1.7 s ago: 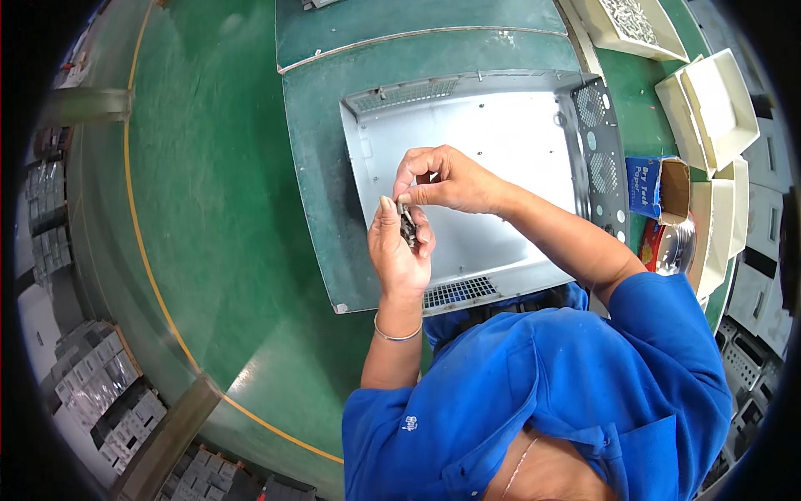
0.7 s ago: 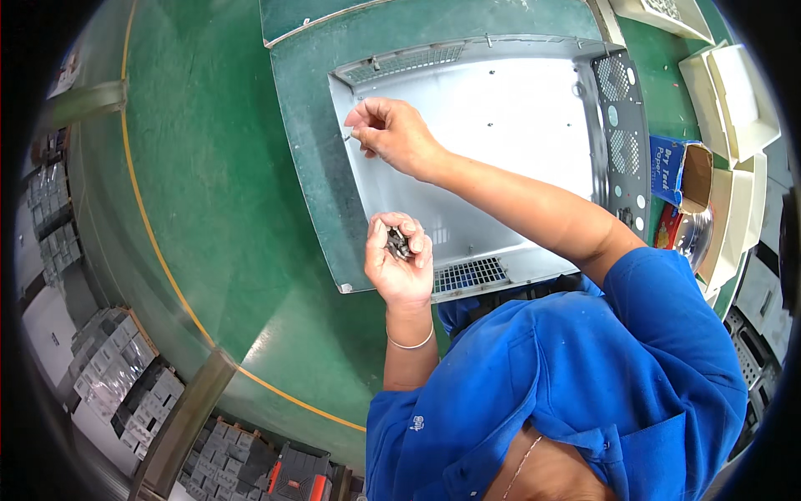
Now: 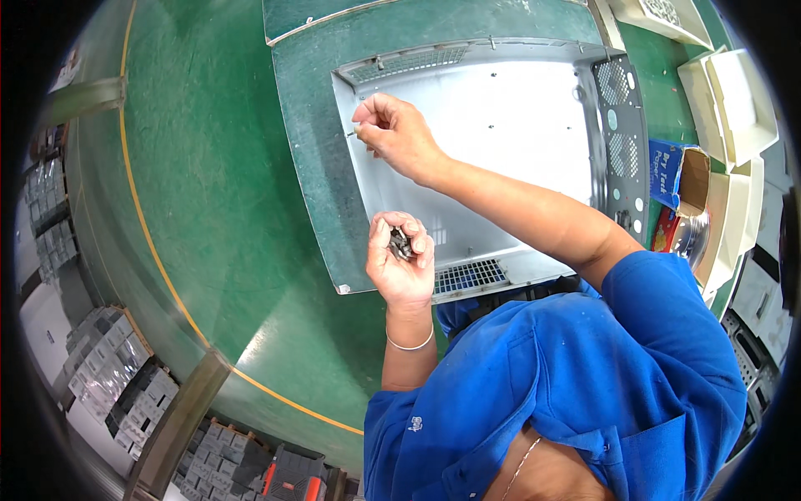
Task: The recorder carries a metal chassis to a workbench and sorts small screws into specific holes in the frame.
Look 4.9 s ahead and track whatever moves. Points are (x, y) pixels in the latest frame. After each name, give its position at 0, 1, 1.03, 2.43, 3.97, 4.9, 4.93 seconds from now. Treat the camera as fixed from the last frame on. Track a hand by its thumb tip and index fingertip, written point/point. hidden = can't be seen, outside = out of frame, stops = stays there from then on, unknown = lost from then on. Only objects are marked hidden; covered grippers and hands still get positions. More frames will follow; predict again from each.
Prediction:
handful of small gray screws: (400, 243) (403, 245) (404, 244) (357, 286) stops
left hand: (379, 222)/(395, 221) (379, 223)/(395, 223) (379, 223)/(395, 224) (335, 271)/(345, 270) (326, 275)/(342, 274) stops
right hand: (359, 128)/(359, 125) (351, 126)/(354, 132) (352, 128)/(355, 133) (400, 151)/(395, 148) (388, 244)/(391, 251) (395, 220)/(399, 226) (399, 204)/(400, 204)

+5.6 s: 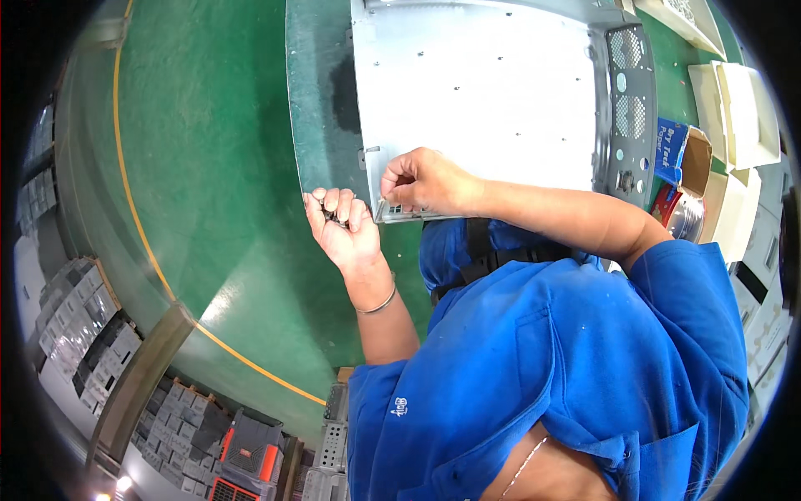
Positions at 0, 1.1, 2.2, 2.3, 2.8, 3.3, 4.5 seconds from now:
handful of small gray screws: (334, 218) (333, 216) (461, 175) (467, 175) (454, 178) (469, 190) (528, 193)
small gray screw: (382, 204) (412, 217) hidden hidden hidden hidden hidden
small gray screw: hidden hidden (463, 145) (473, 149) (530, 208) (526, 210) hidden
left hand: (305, 197)/(318, 201) (307, 200)/(319, 197) (440, 126)/(469, 162) (453, 127)/(478, 166) (457, 150)/(475, 153) (475, 153)/(484, 150) (539, 156)/(546, 140)
right hand: (398, 198)/(396, 200) (423, 219)/(420, 214) (475, 149)/(469, 140) (485, 152)/(480, 144) (536, 206)/(532, 203) (532, 208)/(530, 205) (554, 178)/(547, 169)

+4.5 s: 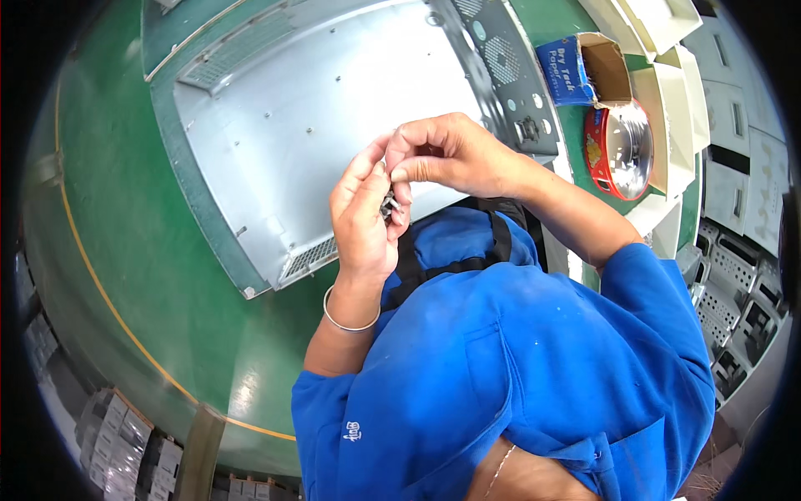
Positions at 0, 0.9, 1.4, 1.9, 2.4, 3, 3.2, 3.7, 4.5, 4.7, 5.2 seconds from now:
handful of small gray screws: (388, 204) (412, 174) (409, 172) (416, 174) (462, 164) (433, 164) (432, 164) (430, 165) (434, 172) (439, 167) (453, 148)
small gray screw: (386, 165) (502, 176) (489, 180) (491, 184) (501, 174) stops
small gray screw: hidden hidden hidden hidden (486, 131) (527, 162) (529, 164) (525, 167) (534, 160) stops
small gray screw: hidden hidden hidden hidden hidden hidden hidden hidden (452, 129) (467, 132) (503, 108)
left hand: (376, 164)/(389, 139) (412, 130)/(426, 139) (408, 133)/(429, 133) (412, 129)/(429, 148) (451, 111)/(473, 144) (437, 129)/(452, 130) (436, 129)/(454, 128) (436, 130)/(452, 126) (447, 123)/(459, 104) (458, 122)/(472, 101) (451, 109)/(469, 119)
right hand: (399, 179)/(393, 172) (507, 169)/(504, 168) (498, 180)/(504, 174) (492, 178)/(503, 168) (496, 133)/(491, 131) (535, 161)/(533, 158) (536, 162)/(534, 159) (528, 167)/(534, 161) (506, 142)/(502, 136) (477, 136)/(467, 132) (514, 115)/(506, 116)

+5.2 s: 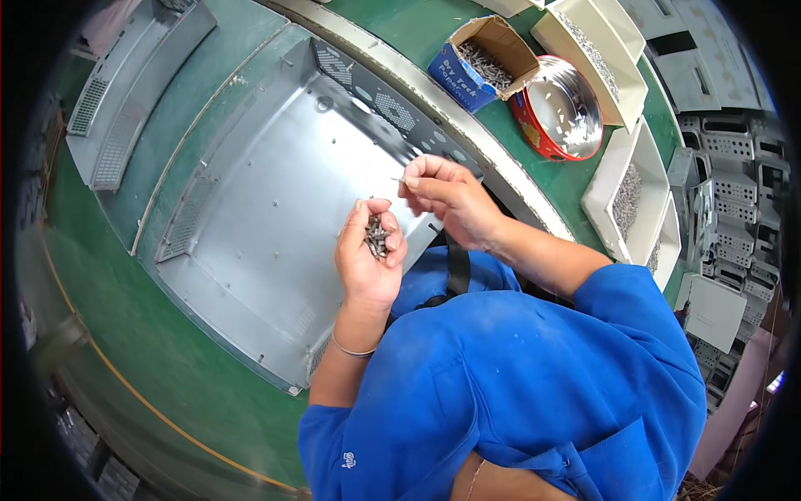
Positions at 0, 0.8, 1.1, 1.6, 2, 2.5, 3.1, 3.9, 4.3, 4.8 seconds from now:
handful of small gray screws: (376, 237) (387, 207) (391, 196) (478, 222) (499, 219) (500, 217) (501, 216) (488, 197) (477, 190) (467, 195)
small gray screw: (398, 179) (363, 168) (374, 162) (425, 143) (431, 147) (432, 137) stops
left hand: (358, 204)/(377, 204) (382, 219)/(395, 207) (371, 209)/(376, 188) (431, 152)/(436, 155) (431, 152)/(427, 153) (429, 142)/(426, 144) (428, 143)/(426, 145) (432, 135)/(427, 141) (426, 139)/(425, 137) (444, 202)/(442, 188)
right hand: (410, 180)/(405, 183) (369, 169)/(362, 180) (381, 165)/(370, 174) (461, 192)/(453, 205) (490, 184)/(486, 191) (490, 182)/(485, 190) (491, 182)/(486, 190) (497, 166)/(470, 160) (494, 157)/(457, 147) (478, 161)/(443, 152)

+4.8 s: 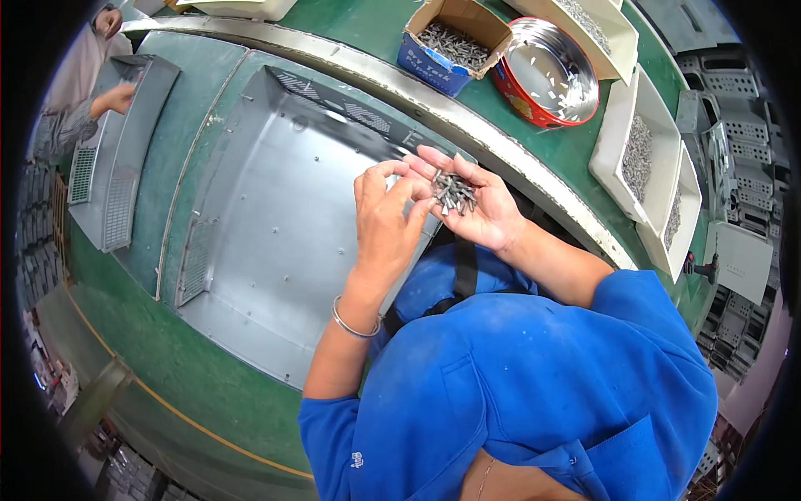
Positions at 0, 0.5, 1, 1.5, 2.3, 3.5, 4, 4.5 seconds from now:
handful of small gray screws: (453, 192) (450, 194) (486, 150) (483, 151) (482, 152) (483, 152) (477, 151) (461, 160)
small gray screw: hidden (434, 198) (412, 163) (416, 159) (421, 160) (424, 160) (421, 158) hidden
left hand: (429, 205)/(424, 192) (425, 204)/(421, 191) (409, 168)/(406, 164) (412, 159)/(412, 154) (416, 164)/(418, 159) (420, 163)/(413, 158) (417, 160)/(412, 158) (446, 181)/(440, 172)
right hand: (458, 154)/(420, 152) (457, 155)/(418, 153) (493, 115)/(484, 110) (489, 117)/(481, 112) (487, 119)/(479, 117) (488, 120)/(479, 118) (488, 123)/(470, 113) (472, 129)/(444, 117)

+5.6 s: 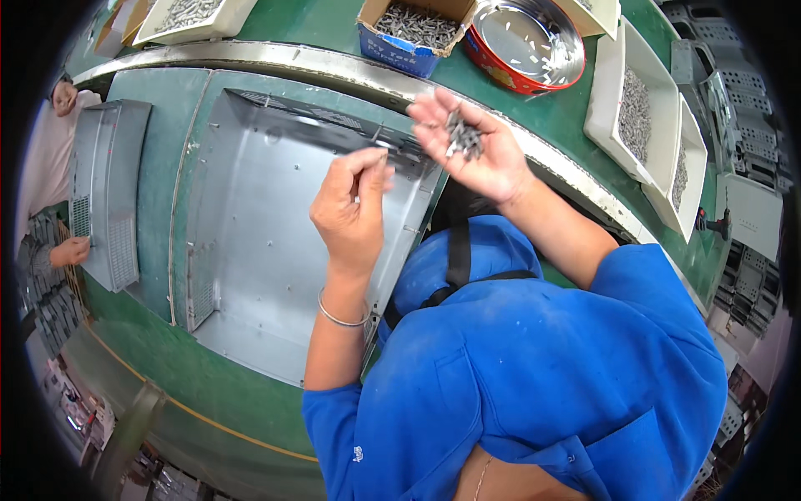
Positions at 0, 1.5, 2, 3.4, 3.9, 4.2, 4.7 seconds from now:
handful of small gray screws: (462, 135) (473, 136) (471, 135) (429, 175) (457, 139) stops
small gray screw: (383, 154) (417, 154) (417, 155) hidden hidden hidden hidden
small gray screw: hidden hidden hidden (402, 165) (385, 160) (397, 158) (402, 164)
left hand: (397, 166)/(396, 159) (418, 160)/(412, 157) (418, 161)/(413, 158) (390, 169)/(391, 159) (381, 164)/(381, 160) (400, 163)/(394, 157) (404, 169)/(398, 168)
right hand: (465, 106)/(434, 92) (477, 112)/(458, 98) (477, 110)/(457, 97) (424, 140)/(388, 141) (458, 108)/(434, 97) stops

